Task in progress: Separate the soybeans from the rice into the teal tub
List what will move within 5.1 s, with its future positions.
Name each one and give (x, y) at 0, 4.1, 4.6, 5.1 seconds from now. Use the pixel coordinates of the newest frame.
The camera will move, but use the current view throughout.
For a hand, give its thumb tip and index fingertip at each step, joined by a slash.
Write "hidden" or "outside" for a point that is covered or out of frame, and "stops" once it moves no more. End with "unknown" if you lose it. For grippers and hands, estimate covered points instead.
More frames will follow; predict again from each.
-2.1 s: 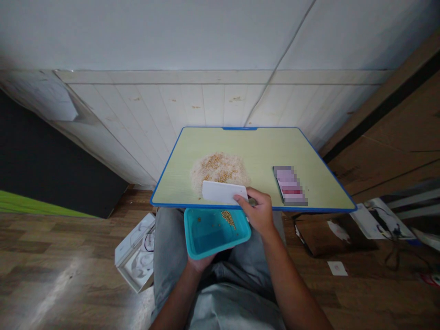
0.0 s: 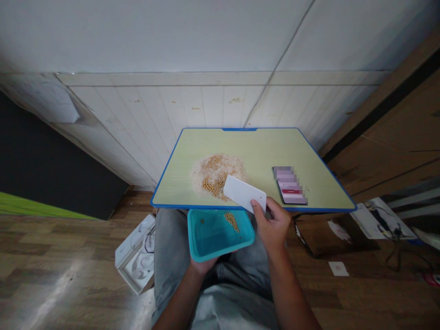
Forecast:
white rectangular scraper card: (244, 194) (252, 199) stops
right hand: (254, 200)/(251, 205) (260, 203)/(259, 209) stops

